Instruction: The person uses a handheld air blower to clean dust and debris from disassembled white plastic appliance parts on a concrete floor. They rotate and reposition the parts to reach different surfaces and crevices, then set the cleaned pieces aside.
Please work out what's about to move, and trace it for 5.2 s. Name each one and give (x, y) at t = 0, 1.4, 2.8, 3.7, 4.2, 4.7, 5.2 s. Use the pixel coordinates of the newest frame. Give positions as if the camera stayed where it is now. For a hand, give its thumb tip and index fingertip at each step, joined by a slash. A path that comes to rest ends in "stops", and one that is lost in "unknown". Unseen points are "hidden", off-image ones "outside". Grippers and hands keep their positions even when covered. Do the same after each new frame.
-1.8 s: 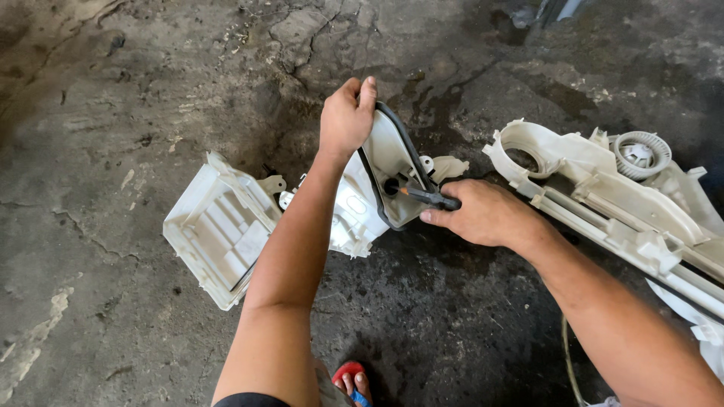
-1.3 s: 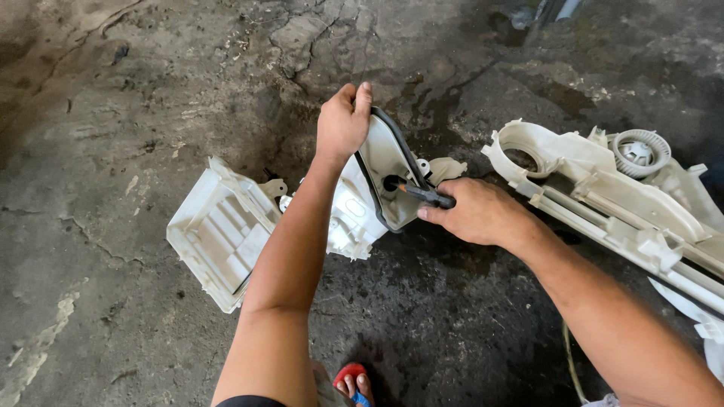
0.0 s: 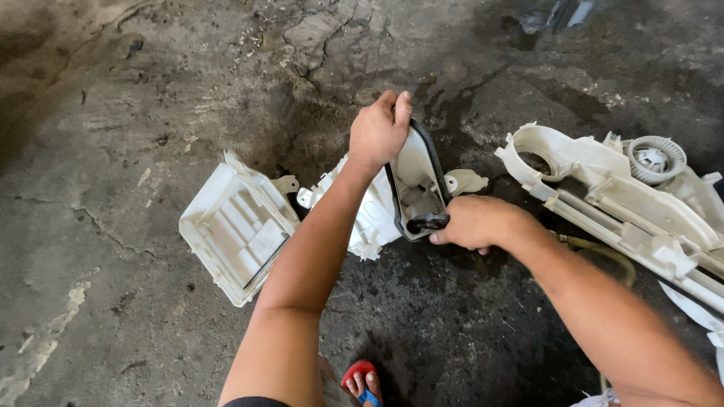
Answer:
white plastic blower housing with black motor: (381, 194) (430, 180) (410, 176) (394, 185) stops
black air blow gun with orange tip and hose: (433, 222) (534, 227) (514, 216) (509, 211) (495, 202) (483, 214) (474, 218)
left hand: (408, 94)/(397, 113) (521, 85)/(501, 101) (467, 67)/(456, 87) (460, 86)/(442, 109) (451, 93)/(430, 117) (444, 86)/(426, 114) (422, 80)/(409, 106)
right hand: (436, 241)/(467, 242) (520, 248)/(564, 254) (524, 239)/(543, 224) (496, 229)/(517, 228) (487, 217)/(506, 214) (488, 237)/(505, 236) (472, 235)/(492, 232)

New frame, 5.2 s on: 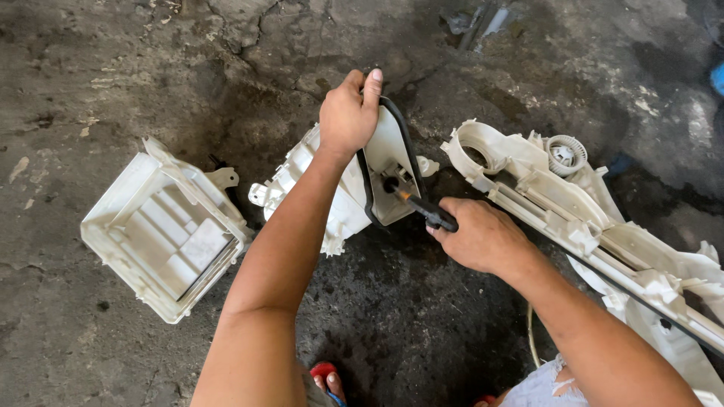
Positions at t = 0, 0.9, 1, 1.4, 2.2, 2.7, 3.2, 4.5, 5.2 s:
white plastic blower housing with black motor: (345, 179) (347, 176) (347, 175) (349, 176) (352, 174) (351, 175) (353, 169) (355, 177) (360, 177)
black air blow gun with orange tip and hose: (430, 211) (418, 220) (416, 219) (417, 218) (434, 213) (435, 221) (421, 238) (423, 217) (410, 218)
left hand: (378, 72)/(362, 98) (386, 75)/(371, 99) (385, 74)/(371, 98) (389, 76)/(374, 97) (379, 67)/(366, 86) (389, 91)/(367, 94) (383, 95)/(364, 77) (391, 110)/(364, 92) (406, 122)/(379, 100)
right hand: (429, 227)/(446, 224) (441, 237)/(441, 229) (441, 240)/(441, 229) (439, 236)/(440, 228) (465, 240)/(464, 225) (447, 242)/(454, 233) (451, 260)/(443, 245) (429, 234)/(436, 221) (422, 239)/(426, 226)

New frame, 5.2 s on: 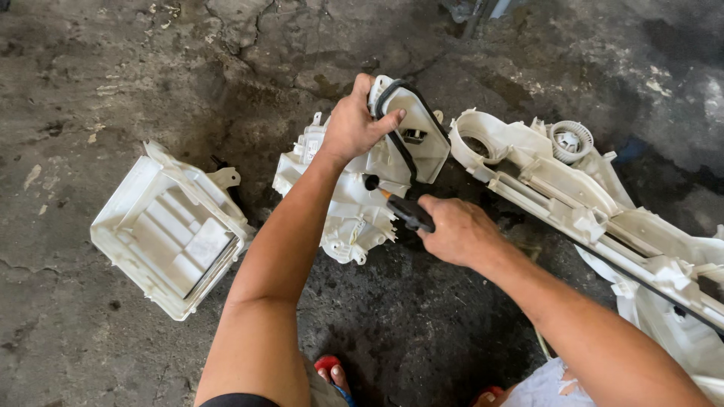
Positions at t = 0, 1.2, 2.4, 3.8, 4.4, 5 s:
white plastic blower housing with black motor: (359, 172) (336, 168) (329, 180) stops
black air blow gun with orange tip and hose: (409, 210) (438, 201) (419, 179) (410, 232) (389, 258) (398, 222)
left hand: (403, 114)/(375, 93) (365, 107)/(327, 80) (321, 122)/(312, 99) (314, 95)/(297, 87) (307, 96)/(291, 87) (307, 96)/(291, 87)
right hand: (422, 232)/(426, 218) (436, 219)/(449, 213) (407, 190)/(431, 180) (411, 244)/(421, 236) (397, 274)/(403, 269) (411, 241)/(417, 228)

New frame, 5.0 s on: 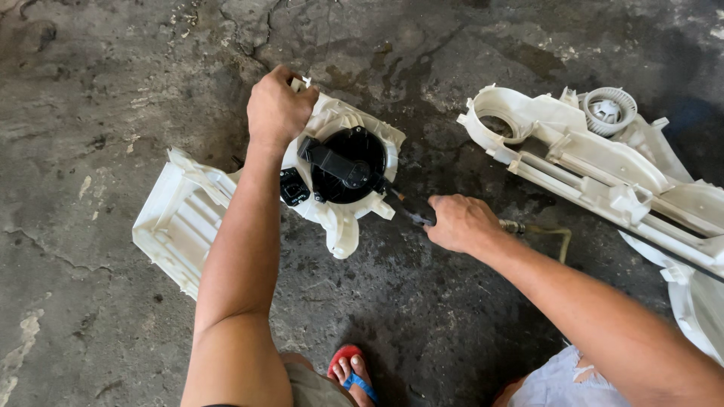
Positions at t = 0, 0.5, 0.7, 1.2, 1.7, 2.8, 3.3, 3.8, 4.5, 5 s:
black air blow gun with orange tip and hose: (416, 210) (396, 212) (395, 220) (371, 223) (366, 221) (424, 191) (438, 176) (432, 174) (436, 168) (433, 153)
left hand: (314, 89)/(298, 82) (320, 90)/(304, 82) (320, 90)/(304, 82) (331, 93)/(311, 82) (335, 93)/(315, 84) (323, 92)/(305, 83) (354, 107)/(348, 86) (354, 93)/(333, 86) (324, 120)/(325, 108) (286, 111)/(294, 119)
right hand: (430, 229)/(437, 216) (400, 227)/(413, 223) (397, 234)/(412, 229) (371, 238)/(385, 228) (365, 236)/(381, 231) (436, 212)/(444, 201) (421, 194)/(450, 206) (419, 193)/(445, 196) (432, 185)/(449, 182) (427, 168)/(443, 165)

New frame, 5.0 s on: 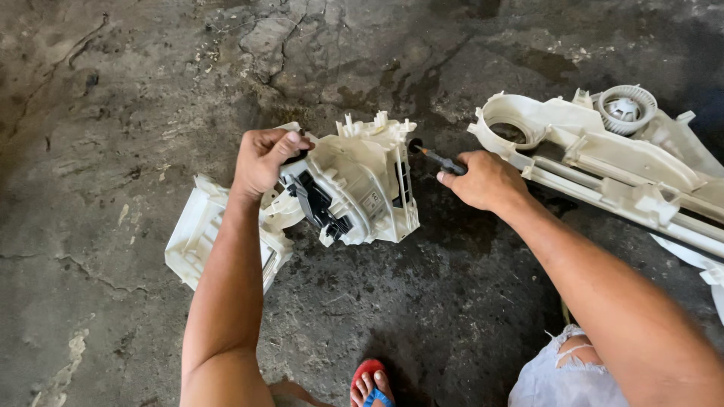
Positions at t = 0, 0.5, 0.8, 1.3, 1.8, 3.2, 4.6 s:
white plastic blower housing with black motor: (348, 183) (347, 185) (356, 185) (354, 187) (354, 185) (362, 176) (379, 195)
black air blow gun with orange tip and hose: (446, 163) (413, 187) (430, 166) (439, 160) (451, 165) (448, 235) (510, 179)
left hand: (300, 133)/(308, 140) (304, 131)/(311, 141) (316, 137)/(323, 148) (308, 134)/(314, 148) (307, 129)/(313, 143) (289, 111)/(302, 117) (382, 88)/(353, 88)
right hand: (440, 178)/(456, 174) (410, 203)/(430, 210) (418, 190)/(423, 201) (428, 174)/(443, 186) (446, 180)/(464, 193) (448, 248)/(464, 238) (496, 203)/(488, 204)

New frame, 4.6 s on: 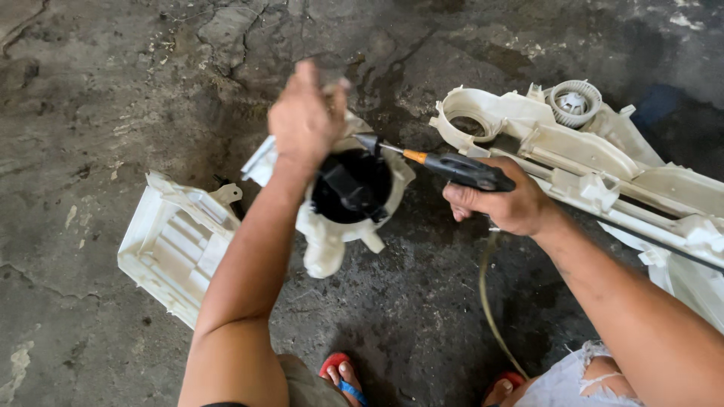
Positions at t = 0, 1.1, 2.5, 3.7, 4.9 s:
white plastic blower housing with black motor: (343, 190) (308, 196) (298, 192) (355, 175) (339, 164)
black air blow gun with orange tip and hose: (464, 171) (424, 204) (417, 228) (449, 159) (391, 196)
left hand: (341, 82)/(312, 82) (213, 113)/(191, 118) (341, 235)/(350, 221) (330, 142)/(314, 134) (314, 152)/(261, 123)
right hand: (450, 195)/(445, 196) (425, 223)/(442, 224) (422, 247)/(432, 241) (440, 177)/(457, 182) (387, 210)/(407, 207)

